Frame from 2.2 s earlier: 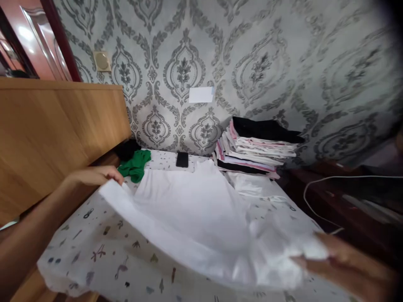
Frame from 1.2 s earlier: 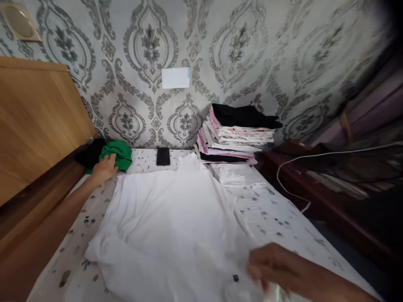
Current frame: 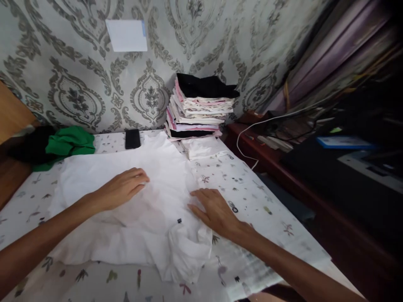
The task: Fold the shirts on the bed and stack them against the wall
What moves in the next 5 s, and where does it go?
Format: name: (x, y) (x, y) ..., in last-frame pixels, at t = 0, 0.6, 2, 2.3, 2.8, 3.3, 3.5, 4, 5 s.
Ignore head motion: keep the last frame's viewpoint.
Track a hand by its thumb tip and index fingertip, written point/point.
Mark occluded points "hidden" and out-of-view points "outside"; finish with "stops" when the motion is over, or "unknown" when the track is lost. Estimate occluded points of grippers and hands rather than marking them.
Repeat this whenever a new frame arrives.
white T-shirt with small black logo: (132, 210) (144, 199) (152, 193) (147, 199) (147, 196) (157, 212) (156, 211) (164, 218) (160, 217)
left hand: (145, 181)/(149, 183) (190, 159)/(193, 160) (169, 142)/(171, 140) (186, 166)/(188, 162) (199, 225)/(199, 218) (206, 300)/(188, 301) outside outside (188, 253)/(189, 255)
right hand: (192, 202)/(191, 196) (209, 205)/(203, 206) (193, 179)/(187, 172) (200, 175)/(194, 167) (208, 183)/(204, 185) (219, 205)/(223, 211) (213, 204)/(214, 203) (211, 197)/(206, 195) (240, 298)/(240, 301)

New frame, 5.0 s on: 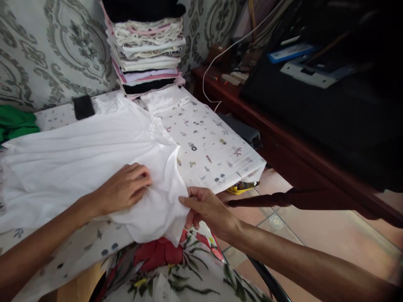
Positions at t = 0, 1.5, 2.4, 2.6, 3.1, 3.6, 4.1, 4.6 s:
white T-shirt with small black logo: (94, 159) (93, 171) (97, 170) (98, 169) (107, 165) (114, 162) (118, 166) (114, 164)
left hand: (144, 187)/(147, 188) (149, 133)/(154, 133) (145, 121)/(147, 124) (134, 120)/(137, 118) (118, 98)/(123, 98) (118, 93)/(119, 89) (61, 127)/(67, 124) (17, 148)/(11, 143)
right hand: (175, 198)/(185, 204) (188, 181)/(191, 191) (165, 165)/(163, 156) (167, 164)/(162, 155) (135, 134)/(133, 123) (127, 113)/(127, 111) (128, 111)/(127, 109) (107, 104)/(107, 104)

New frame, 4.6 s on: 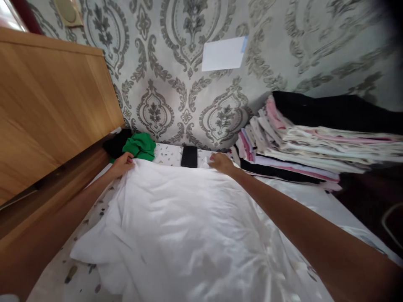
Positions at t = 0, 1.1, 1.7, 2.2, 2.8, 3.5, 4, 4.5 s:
white T-shirt with small black logo: (183, 231) (184, 232) (180, 227) (174, 223) (165, 219) (169, 216) (171, 225) (168, 230)
right hand: (211, 163)/(210, 161) (216, 154)/(212, 153) (220, 157)/(215, 156) (165, 152)/(161, 148) (143, 149)/(138, 149) (139, 146)/(138, 146) (144, 147)/(143, 149) (149, 151)/(149, 151)

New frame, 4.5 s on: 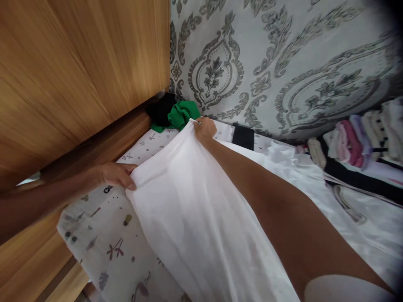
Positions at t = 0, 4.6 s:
white T-shirt with small black logo: (217, 214) (245, 287)

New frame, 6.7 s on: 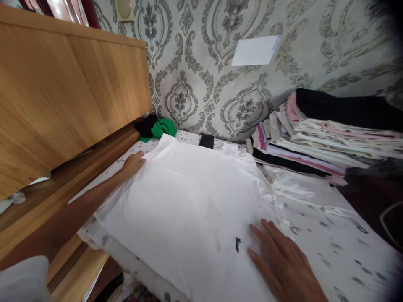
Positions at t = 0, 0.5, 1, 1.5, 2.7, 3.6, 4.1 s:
white T-shirt with small black logo: (189, 206) (193, 203) (191, 207) (192, 206) (190, 201) (190, 201) (197, 202)
left hand: (143, 159)/(143, 159) (144, 168)/(150, 167) (145, 151)/(144, 152) (160, 141)/(158, 141) (155, 147)/(154, 145) (125, 172)/(120, 174) (97, 210)/(89, 207)
right hand: (255, 254)/(251, 227) (257, 253)/(250, 226) (261, 233)/(254, 220) (243, 190)/(243, 181) (213, 165)/(211, 159) (199, 199)/(197, 188) (202, 237)/(196, 218)

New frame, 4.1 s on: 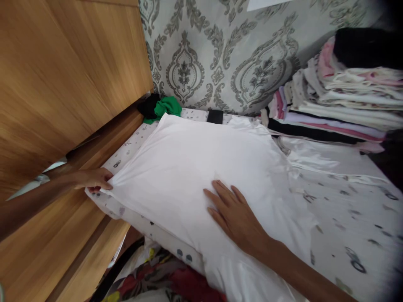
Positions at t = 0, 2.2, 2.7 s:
white T-shirt with small black logo: (205, 176) (197, 174) (216, 183)
left hand: (111, 187)/(104, 185) (298, 163)/(288, 166) (306, 272)/(322, 254)

